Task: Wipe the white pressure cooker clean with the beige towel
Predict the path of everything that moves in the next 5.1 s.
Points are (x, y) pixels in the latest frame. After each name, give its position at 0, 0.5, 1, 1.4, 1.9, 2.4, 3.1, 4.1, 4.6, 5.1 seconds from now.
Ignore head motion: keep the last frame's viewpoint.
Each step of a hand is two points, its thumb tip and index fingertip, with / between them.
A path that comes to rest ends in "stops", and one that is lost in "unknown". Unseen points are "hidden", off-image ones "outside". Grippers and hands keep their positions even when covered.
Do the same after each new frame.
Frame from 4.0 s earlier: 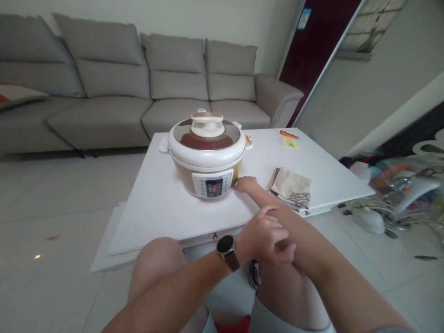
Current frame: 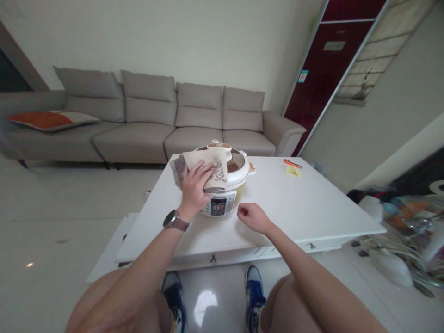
beige patterned towel: (203, 169) (203, 158) (189, 156) (180, 152) (172, 146) (191, 152) (187, 157) (182, 155) (187, 160) (174, 159)
left hand: (215, 184)/(214, 169) (208, 178)/(208, 162) (190, 173)/(187, 157) (218, 188)/(222, 175) (174, 155)/(170, 148) (214, 175)/(223, 161) (213, 186)/(216, 171) (211, 184)/(210, 171) (211, 184)/(212, 170) (219, 190)/(220, 176)
right hand: (241, 214)/(241, 217) (241, 189)/(244, 176) (240, 192)/(242, 178) (239, 190)/(242, 177) (239, 191)/(242, 178) (240, 190)/(243, 178) (241, 189)/(244, 177) stops

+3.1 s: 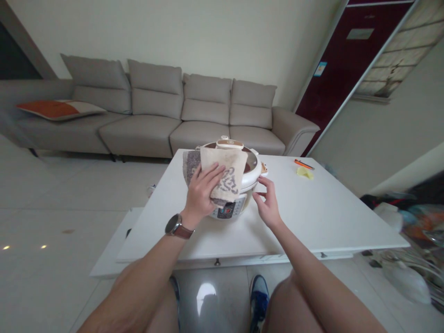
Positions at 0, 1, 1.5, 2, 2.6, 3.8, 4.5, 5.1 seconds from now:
beige patterned towel: (217, 173) (209, 169) (214, 171) (215, 177) (205, 165) (172, 182) (188, 188) (189, 188)
left hand: (224, 189)/(228, 173) (222, 187)/(222, 172) (222, 188)/(223, 171) (230, 195)/(232, 179) (211, 181)/(208, 163) (172, 173)/(174, 170) (185, 181)/(188, 178) (192, 188)/(191, 183)

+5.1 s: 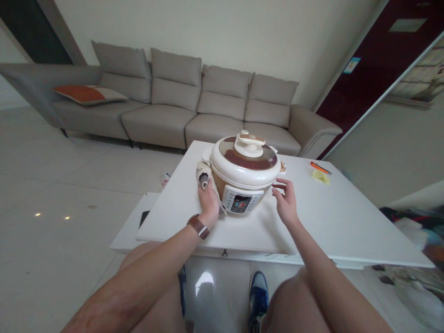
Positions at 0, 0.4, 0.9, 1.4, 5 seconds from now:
beige patterned towel: (206, 179) (208, 179) (213, 182) (209, 188) (226, 158)
left hand: (209, 178)/(208, 174) (212, 181)/(209, 174) (224, 192)/(218, 184) (216, 185)/(210, 179) (236, 180)/(233, 166)
right hand: (273, 188)/(276, 181) (273, 187)/(276, 181) (273, 187)/(276, 181) (266, 191)/(275, 184) (261, 184)/(265, 177)

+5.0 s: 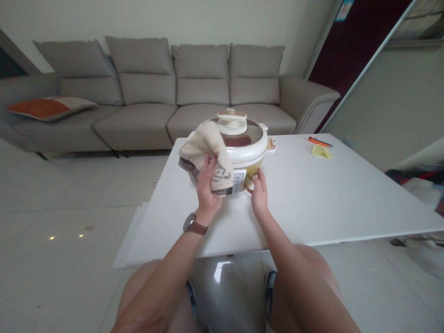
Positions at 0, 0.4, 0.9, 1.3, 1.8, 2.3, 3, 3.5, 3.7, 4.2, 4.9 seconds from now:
beige patterned towel: (206, 155) (204, 157) (206, 165) (218, 173) (222, 179) (217, 178) (210, 182) (225, 194) (232, 196) (226, 193) (195, 190)
left hand: (222, 180)/(217, 164) (224, 181)/(216, 162) (225, 184)/(215, 167) (238, 197)/(238, 181) (240, 202)/(241, 184) (233, 198)/(232, 181) (220, 193)/(212, 183) (239, 210)/(234, 193) (246, 214)/(248, 196) (230, 200)/(227, 193) (188, 180)/(195, 176)
right hand: (255, 177)/(259, 166) (257, 176)/(258, 167) (264, 176)/(259, 168) (271, 175)/(259, 168) (269, 174)/(259, 168) (271, 173)/(260, 168) (275, 167)/(260, 169) stops

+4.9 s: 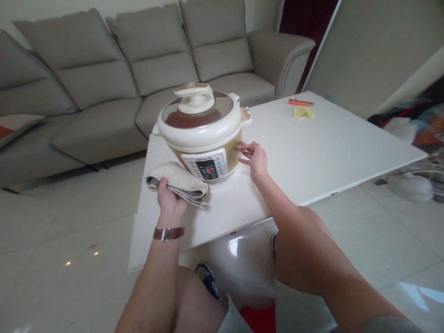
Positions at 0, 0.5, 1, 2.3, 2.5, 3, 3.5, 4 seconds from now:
beige patterned towel: (178, 183) (177, 173) (176, 162) (201, 190) (204, 193) (240, 159) (231, 85) (219, 99)
left hand: (166, 174)/(174, 168) (176, 172)/(171, 167) (190, 177)/(179, 167) (179, 176)/(183, 175) (181, 176)/(184, 174) (168, 172)/(177, 166) (168, 169)/(169, 169) (172, 169)/(174, 170)
right hand: (253, 140)/(241, 149) (251, 141)/(240, 151) (251, 142)/(240, 152) (223, 160)/(211, 169) (221, 177)/(212, 176) (259, 142)/(246, 143) (228, 128)/(217, 109) (219, 129)/(206, 107)

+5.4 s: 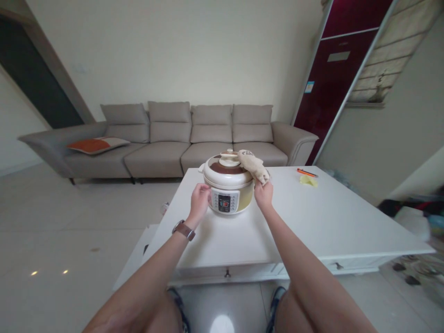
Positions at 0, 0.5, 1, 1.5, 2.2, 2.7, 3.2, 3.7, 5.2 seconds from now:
beige patterned towel: (253, 166) (249, 157) (234, 162) (234, 171) (245, 171) (244, 177) (239, 175) (255, 172) (233, 189)
left hand: (208, 193)/(208, 191) (211, 198)/(208, 188) (213, 202)/(210, 190) (212, 200)/(210, 190) (211, 202)/(210, 190) (211, 202)/(210, 191) (211, 203)/(210, 190) (211, 203)/(209, 190) (212, 199)/(209, 190)
right hand: (256, 179)/(254, 173) (247, 167)/(245, 157) (233, 176)/(227, 164) (239, 188)/(234, 176) (250, 186)/(249, 172) (251, 194)/(246, 178) (243, 191)/(238, 175) (259, 187)/(261, 173) (236, 211)/(229, 191)

